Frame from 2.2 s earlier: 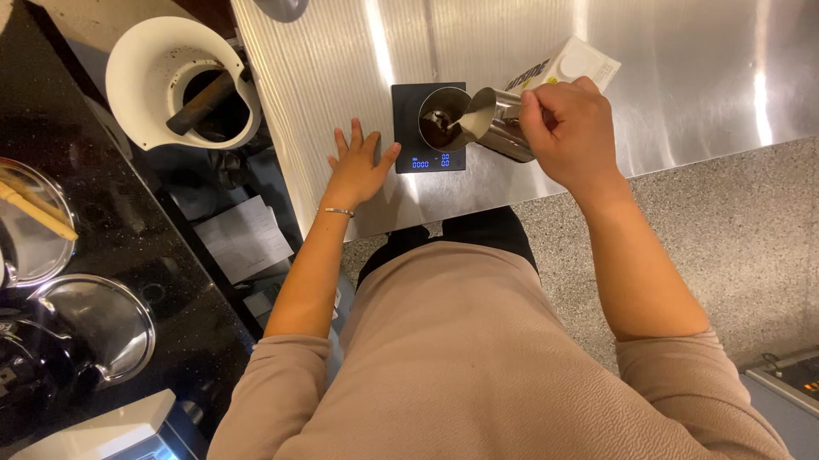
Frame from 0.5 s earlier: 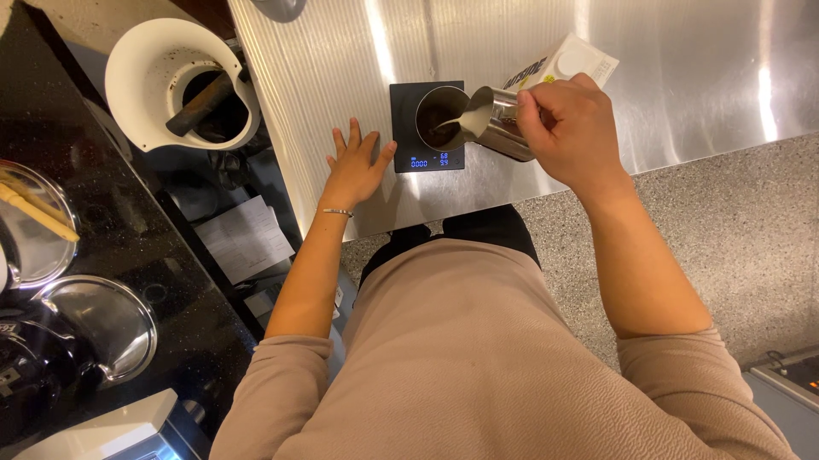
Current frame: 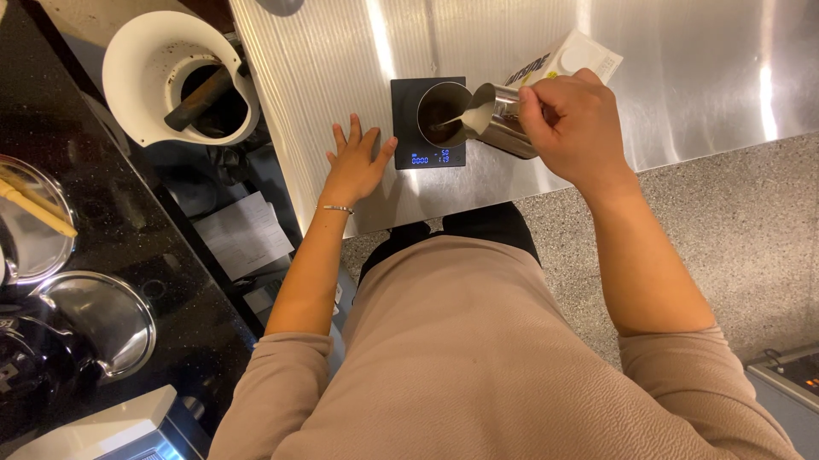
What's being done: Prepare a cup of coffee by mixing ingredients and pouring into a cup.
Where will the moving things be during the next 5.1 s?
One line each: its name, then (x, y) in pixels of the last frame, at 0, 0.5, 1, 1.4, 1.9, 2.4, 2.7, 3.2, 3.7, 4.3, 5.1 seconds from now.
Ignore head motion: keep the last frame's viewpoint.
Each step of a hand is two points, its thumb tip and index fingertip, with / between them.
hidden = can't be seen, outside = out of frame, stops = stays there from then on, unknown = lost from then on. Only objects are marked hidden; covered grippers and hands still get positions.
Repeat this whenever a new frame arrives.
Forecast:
steel mixing cup: (444, 114) (444, 114) (444, 114) (444, 114) (444, 114) (444, 114) (444, 114) (444, 114) (449, 124) (606, 209) outside
steel milk pitcher: (503, 120) (501, 121) (499, 119) (499, 119) (499, 119) (498, 126) (494, 127) (504, 127) (533, 144) (660, 154) outside
left hand: (395, 143)/(377, 132) (395, 142)/(378, 130) (394, 142)/(378, 130) (393, 142)/(379, 132) (392, 140)/(378, 130) (392, 142)/(378, 132) (388, 141)/(375, 129) (396, 131)/(375, 91) (461, 150)/(439, 87) (583, 234)/(596, 170) outside
right hand: (522, 91)/(532, 112) (519, 93)/(527, 111) (519, 95)/(526, 112) (515, 95)/(524, 110) (513, 96)/(522, 109) (511, 95)/(523, 113) (515, 89)/(527, 110) (530, 93)/(537, 115) (584, 131)/(568, 148) (634, 159)/(623, 171) (777, 164)/(754, 172)

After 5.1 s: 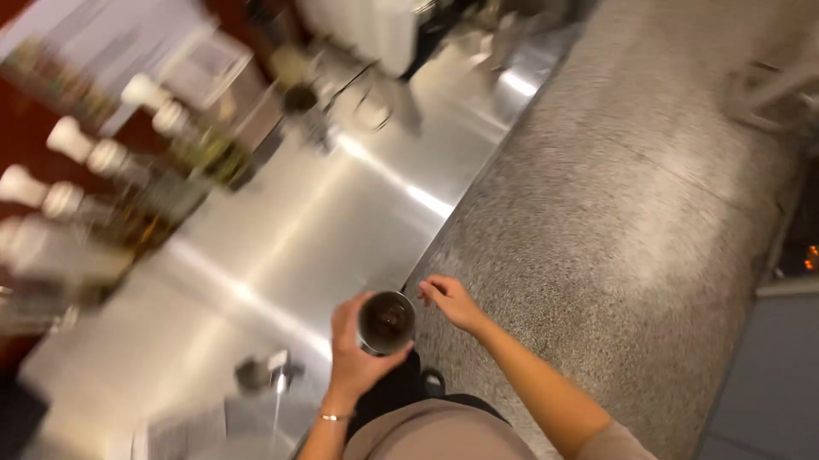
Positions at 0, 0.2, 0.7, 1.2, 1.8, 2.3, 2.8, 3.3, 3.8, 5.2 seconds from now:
steel mixing cup: (385, 322) (481, 245) (721, 143) outside outside outside outside outside outside outside
left hand: (405, 335)/(367, 290) (486, 273)/(471, 215) (695, 179)/(714, 127) (804, 60)/outside outside outside outside outside outside outside
right hand: (422, 285)/(421, 297) (498, 241)/(495, 256) (729, 225)/(712, 230) outside outside outside outside outside outside outside

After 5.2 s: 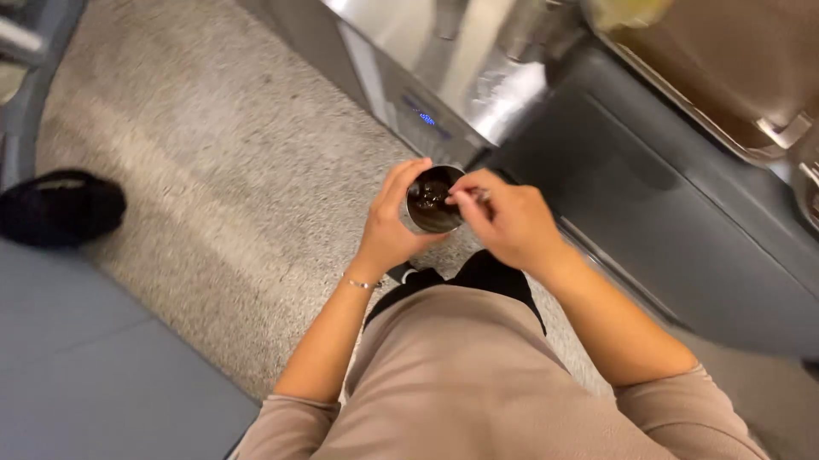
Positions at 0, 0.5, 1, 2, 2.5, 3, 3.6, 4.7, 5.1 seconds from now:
steel mixing cup: (436, 199) (263, 128) outside outside outside outside outside stops
small metal spoon: (448, 199) (254, 103) outside outside outside outside outside outside outside
left hand: (447, 231)/(427, 165) (291, 151)/(236, 98) outside outside outside outside outside outside outside
right hand: (462, 197)/(461, 188) (267, 114)/(265, 107) outside outside outside outside outside outside outside

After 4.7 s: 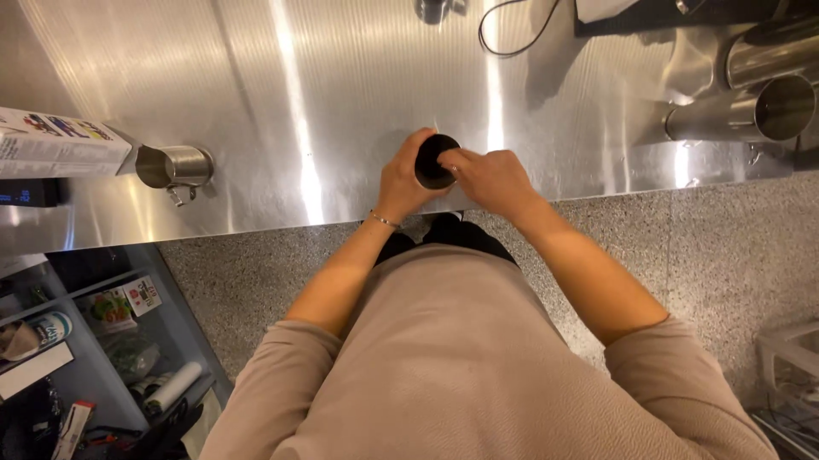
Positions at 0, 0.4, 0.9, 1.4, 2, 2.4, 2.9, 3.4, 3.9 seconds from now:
steel mixing cup: (436, 162) (435, 164) (436, 165) (435, 168) (443, 168) (449, 166) (454, 162) (513, 227) (574, 307)
small metal spoon: (449, 166) (449, 164) (449, 172) (445, 188) (463, 178) (457, 170) (464, 170) (515, 232) (579, 314)
left hand: (453, 180)/(432, 131) (450, 183)/(429, 134) (452, 181)/(430, 134) (447, 190)/(433, 138) (456, 183)/(441, 136) (461, 185)/(451, 137) (465, 182)/(457, 132) (513, 260)/(532, 202) (560, 337)/(608, 283)
right hand: (454, 169)/(448, 162) (451, 167)/(451, 160) (450, 177)/(455, 170) (459, 198)/(445, 187) (462, 182)/(460, 179) (459, 175)/(454, 167) (466, 175)/(461, 170) (519, 242)/(520, 236) (574, 322)/(575, 320)

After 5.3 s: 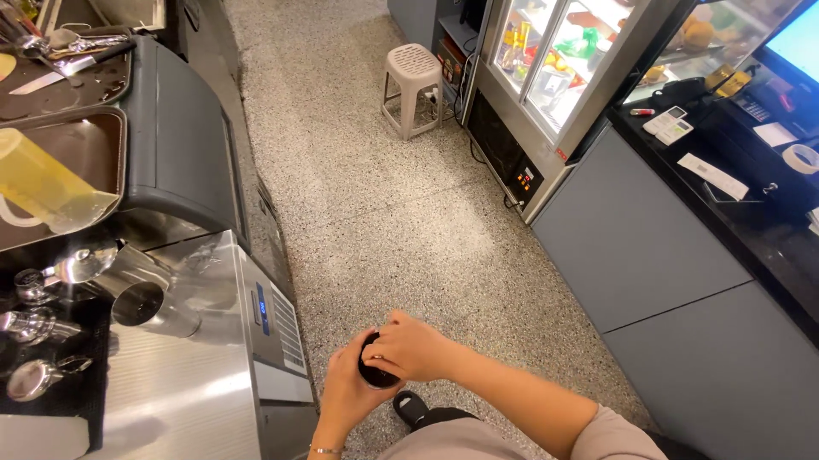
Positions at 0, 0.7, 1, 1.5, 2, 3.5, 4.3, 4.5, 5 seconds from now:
steel mixing cup: (377, 360) (346, 427) (337, 437) (338, 440) (343, 444) (316, 451) (245, 452) (225, 454) outside
left hand: (403, 381)/(374, 329) (370, 452)/(344, 393) outside/(340, 401) outside/(334, 391) outside/(321, 388) outside/(269, 415) (290, 447)/outside (271, 441)/outside outside
right hand: (371, 368)/(371, 365) (341, 432)/(345, 426) (329, 449)/(333, 442) (326, 451)/(306, 444) (343, 446)/(333, 446) (335, 450)/(322, 456) (279, 459)/outside outside outside

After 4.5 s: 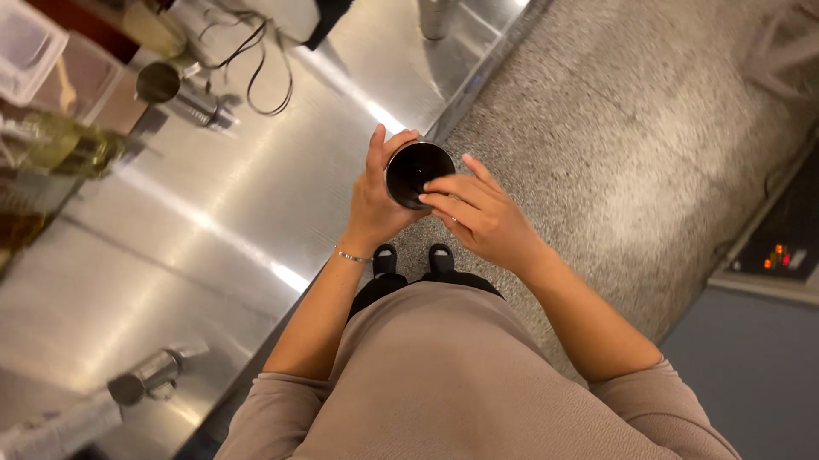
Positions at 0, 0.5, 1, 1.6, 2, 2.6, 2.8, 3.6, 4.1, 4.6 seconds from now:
steel mixing cup: (420, 174) (377, 206) (292, 335) outside outside outside outside outside outside outside
small metal spoon: (424, 187) (384, 204) (294, 330) outside outside outside outside outside outside outside
left hand: (442, 201)/(378, 125) (411, 219)/(321, 175) (333, 324)/(223, 341) outside outside outside outside outside outside outside
right hand: (433, 215)/(422, 198) (418, 221)/(411, 217) (313, 333)/(309, 324) outside outside outside outside outside outside outside

